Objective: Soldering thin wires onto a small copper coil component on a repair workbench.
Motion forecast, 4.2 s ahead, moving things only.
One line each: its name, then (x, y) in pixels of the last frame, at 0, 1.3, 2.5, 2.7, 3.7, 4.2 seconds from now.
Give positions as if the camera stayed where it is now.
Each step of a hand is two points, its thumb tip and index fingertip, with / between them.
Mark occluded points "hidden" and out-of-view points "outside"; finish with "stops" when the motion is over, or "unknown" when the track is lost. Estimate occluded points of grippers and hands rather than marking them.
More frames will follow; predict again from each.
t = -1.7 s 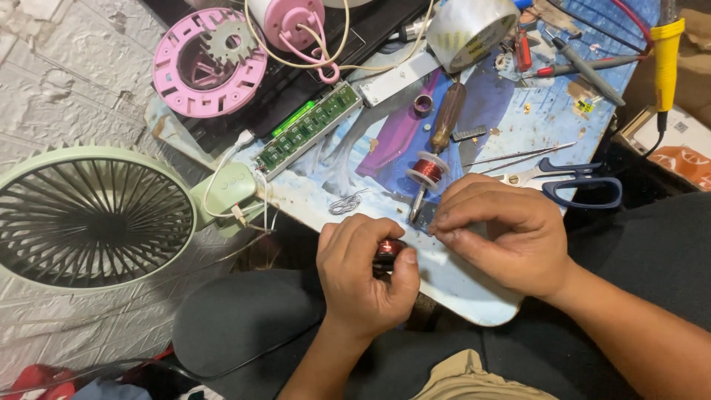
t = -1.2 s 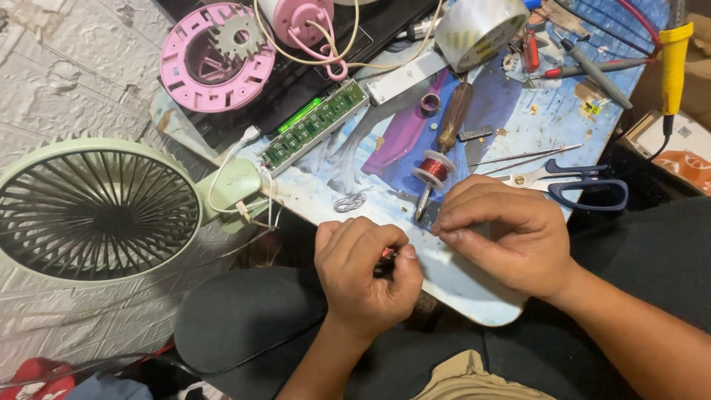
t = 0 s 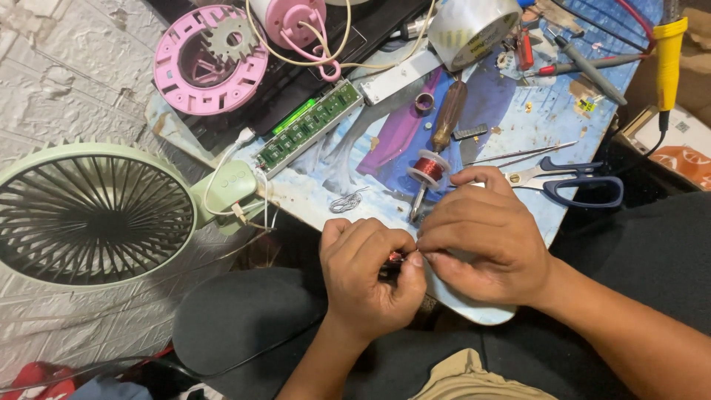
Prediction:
small copper coil with black rim: (393, 261) (396, 258) (400, 235) (396, 233) (408, 237) (407, 238)
left hand: (411, 250)/(408, 257) (413, 257)/(413, 254) (407, 236)/(413, 228) (402, 234)/(409, 228) (422, 240)/(417, 218) (425, 245)/(416, 209)
right hand: (425, 251)/(420, 249) (432, 251)/(428, 238) (520, 218)/(519, 205) (517, 245)/(511, 225) (502, 261)/(496, 251) (503, 257)/(504, 256)

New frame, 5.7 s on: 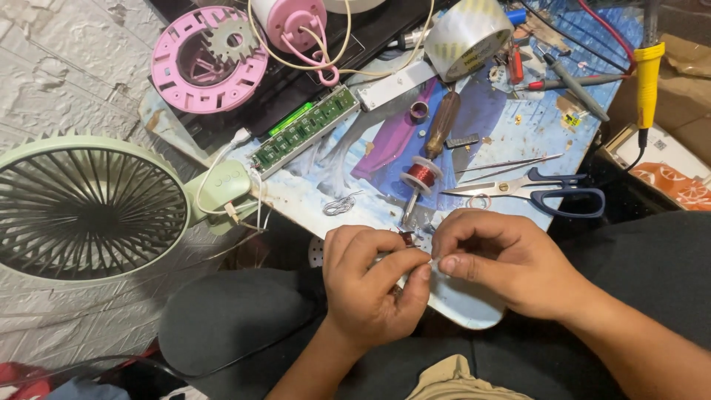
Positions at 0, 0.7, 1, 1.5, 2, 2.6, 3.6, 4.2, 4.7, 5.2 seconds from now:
short thin wire: (434, 261) (419, 247) (422, 243) (423, 243) (424, 242) (429, 251) (419, 242) (420, 244) stops
left hand: (423, 261)/(425, 259) (402, 245)/(410, 242) (407, 245)/(415, 240) (423, 250)/(429, 242) (412, 246)/(414, 237) (421, 249)/(425, 242) (404, 244)/(407, 231) (406, 239)/(411, 236) (407, 243)/(412, 239) (410, 246)/(413, 244)
right hand: (441, 263)/(441, 261) (461, 247)/(460, 251) (457, 238)/(459, 236) (439, 258)/(434, 235) (446, 244)/(446, 245) (434, 248)/(434, 240) (452, 247)/(450, 245) (427, 250)/(434, 252) (429, 247)/(437, 251) (431, 246)/(437, 251)

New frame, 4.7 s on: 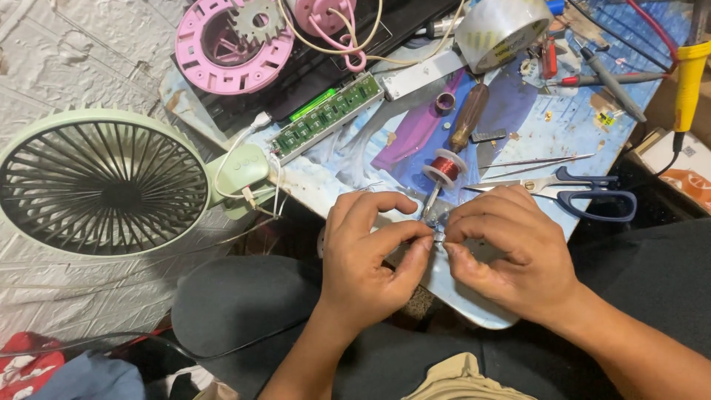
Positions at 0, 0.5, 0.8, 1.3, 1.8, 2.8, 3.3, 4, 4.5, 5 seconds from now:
right hand: (446, 241)/(454, 245) (448, 239)/(454, 245) (454, 246)/(458, 248) (448, 242)/(449, 243) (445, 239)/(448, 243) (442, 238)/(448, 243) (442, 242)/(452, 230) (448, 237)/(454, 224) (450, 238)/(457, 218) (445, 239)/(458, 213)

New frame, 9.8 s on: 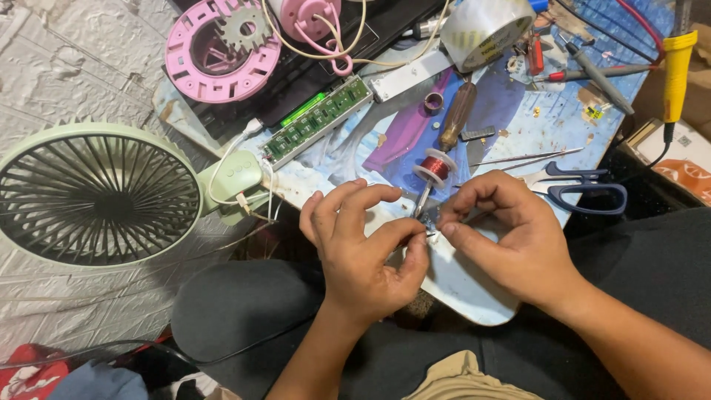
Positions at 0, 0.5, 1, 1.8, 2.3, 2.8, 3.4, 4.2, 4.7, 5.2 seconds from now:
small copper coil with black rim: hidden hidden hidden (416, 230) (420, 231) (421, 231) (423, 230) (421, 228) (428, 230) (432, 231)
left hand: (417, 233)/(417, 237) (417, 233)/(419, 236) (414, 233)/(421, 236) (429, 232)/(422, 201) (430, 233)/(427, 202) (430, 233)/(429, 204) (428, 231)/(428, 205) (422, 237)/(419, 202) (419, 236)/(428, 207) (420, 237)/(434, 216)
right hand: (444, 226)/(456, 213) (450, 224)/(460, 211) (449, 222)/(459, 210) (452, 218)/(465, 205) (462, 215)/(474, 201) (466, 215)/(477, 199) (466, 212)/(480, 197) (463, 214)/(474, 200) (458, 218)/(468, 206) (459, 221)/(469, 207)

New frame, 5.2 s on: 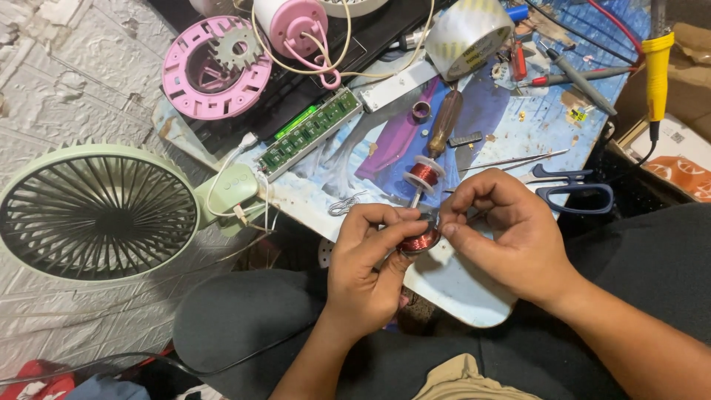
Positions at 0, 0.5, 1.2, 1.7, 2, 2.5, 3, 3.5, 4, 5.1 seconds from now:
small copper coil with black rim: (420, 238) (421, 238) (420, 238) (419, 239) (414, 239) (410, 240) (410, 240) (404, 232) (411, 230) (434, 223)
left hand: (408, 243)/(421, 223) (414, 245)/(423, 228) (424, 241)/(423, 220) (424, 245)/(420, 220) (425, 245)/(417, 218) (419, 241)/(408, 214) (411, 239)/(407, 210) (419, 238)/(403, 203) (428, 239)/(405, 201) (407, 220)/(405, 213)

